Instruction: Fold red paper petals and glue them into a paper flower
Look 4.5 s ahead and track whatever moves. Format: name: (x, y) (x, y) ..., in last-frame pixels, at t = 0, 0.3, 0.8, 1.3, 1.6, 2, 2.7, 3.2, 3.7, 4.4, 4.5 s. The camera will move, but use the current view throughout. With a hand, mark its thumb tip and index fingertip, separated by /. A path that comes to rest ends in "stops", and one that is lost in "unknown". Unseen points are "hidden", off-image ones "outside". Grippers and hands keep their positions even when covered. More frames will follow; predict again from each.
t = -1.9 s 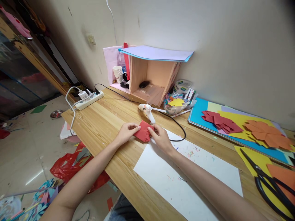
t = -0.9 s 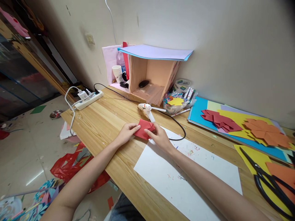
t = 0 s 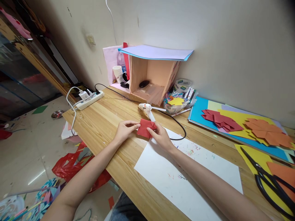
left hand: (140, 126)/(140, 124) (139, 123)/(138, 125) (138, 123)/(139, 122) (140, 126)/(139, 126) (135, 120)/(135, 122) (134, 119)/(134, 121) (153, 117)/(152, 121) (152, 120)/(151, 124) (154, 122)/(154, 127) stops
right hand: (149, 128)/(148, 128) (150, 128)/(149, 128) (150, 127)/(149, 127) (149, 128)/(148, 128) (150, 127)/(150, 128) (149, 128)/(149, 124) (151, 128)/(149, 127) (157, 123)/(155, 121) (157, 124)/(154, 124) (157, 126)/(154, 126) (157, 126)/(154, 126)

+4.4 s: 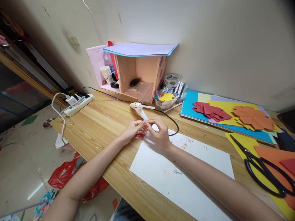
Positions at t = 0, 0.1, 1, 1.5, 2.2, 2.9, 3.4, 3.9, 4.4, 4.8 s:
left hand: (146, 122)/(148, 128) (146, 122)/(147, 128) (146, 122)/(148, 128) (147, 124)/(148, 130) (146, 124)/(149, 127) (146, 123)/(144, 125) (141, 124)/(135, 123) (142, 126)/(137, 125) stops

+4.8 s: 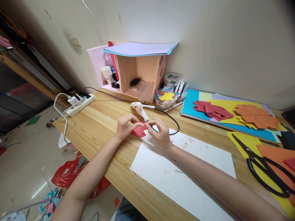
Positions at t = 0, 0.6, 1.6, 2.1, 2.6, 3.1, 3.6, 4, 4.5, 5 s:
left hand: (143, 124)/(138, 124) (142, 123)/(138, 123) (143, 125)/(139, 125) (143, 126)/(140, 126) (144, 125)/(141, 125) (144, 126)/(145, 122) (141, 124)/(144, 121) (140, 119)/(141, 119) (140, 117)/(140, 118) (145, 122)/(146, 123)
right hand: (148, 126)/(146, 126) (148, 126)/(147, 127) (146, 126)/(144, 126) (146, 127)/(145, 127) (147, 126)/(146, 126) (145, 123)/(143, 124) (148, 121)/(143, 122) (149, 120)/(141, 120) (151, 117)/(143, 116) (148, 120)/(143, 119)

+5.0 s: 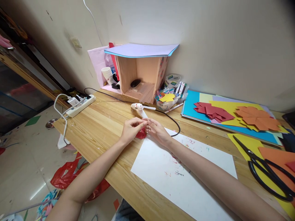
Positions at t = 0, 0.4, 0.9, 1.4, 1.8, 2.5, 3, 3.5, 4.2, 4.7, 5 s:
left hand: (146, 123)/(147, 124) (146, 124)/(147, 124) (146, 125)/(144, 127) (143, 123)/(142, 125) (142, 120)/(143, 122) (167, 84)/(164, 85) (163, 90)/(164, 92) (166, 92)/(167, 92) (174, 89)/(170, 88) (136, 120)/(138, 120) (142, 133)/(143, 122)
right hand: (148, 121)/(143, 120) (148, 122)/(143, 121) (146, 124)/(141, 123) (148, 121)/(143, 122) (153, 119)/(148, 123) (179, 109)/(171, 114) (178, 108)/(170, 114) (177, 109)/(169, 114) (177, 109)/(169, 114) (177, 109)/(170, 112) (179, 111)/(176, 111)

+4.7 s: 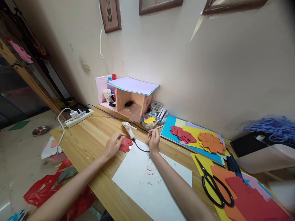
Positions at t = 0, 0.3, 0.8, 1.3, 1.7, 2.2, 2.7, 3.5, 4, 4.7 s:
folded red paper petal: (125, 144) (125, 147) (153, 151) (162, 137) (164, 147) (160, 143) (152, 142) (158, 152) (156, 153) (156, 153)
folded red paper petal: (186, 136) (186, 136) (186, 135) (189, 130) (170, 154) (166, 150) (167, 150) (168, 152) (174, 149) (173, 148)
left hand: (123, 136)/(125, 136) (128, 147)/(130, 138) (153, 147)/(152, 148) (164, 139)/(161, 135) (159, 147)/(160, 146) (156, 137)/(162, 141) (154, 139)/(153, 138) (164, 148)/(161, 150) (161, 116)/(159, 115) (153, 115)/(150, 114)
right hand: (154, 130)/(150, 132) (155, 133)/(153, 132) (185, 139)/(187, 133) (194, 132)/(190, 129) (176, 148)/(170, 146) (169, 145)/(167, 144) (171, 145)/(168, 144) (170, 147)/(169, 148) (179, 145)/(178, 144) (177, 145)/(177, 143)

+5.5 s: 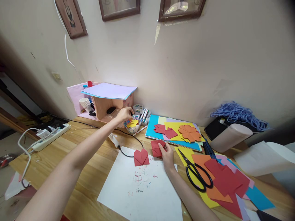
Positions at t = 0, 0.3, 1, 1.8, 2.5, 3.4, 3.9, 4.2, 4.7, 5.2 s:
folded red paper petal: (157, 148) (157, 148) (157, 148) (157, 148) (157, 148) (157, 148) (165, 157) (162, 155) (158, 161) (158, 161)
left hand: (134, 118)/(134, 114) (133, 118)/(136, 115) (134, 116)/(137, 113) (135, 116)/(138, 109) (133, 115)/(139, 109) (142, 158)/(140, 149) (146, 155)/(142, 151) (145, 152)/(141, 145) (143, 152)/(140, 145) (146, 157)/(144, 150)
right hand: (160, 144)/(160, 143) (160, 144)/(160, 143) (159, 144)/(159, 144) (159, 144)/(159, 144) (159, 144)/(159, 144) (159, 153)/(158, 153) (169, 162)/(168, 162) (165, 158)/(164, 157) (157, 157)/(155, 156) (156, 157)/(156, 156)

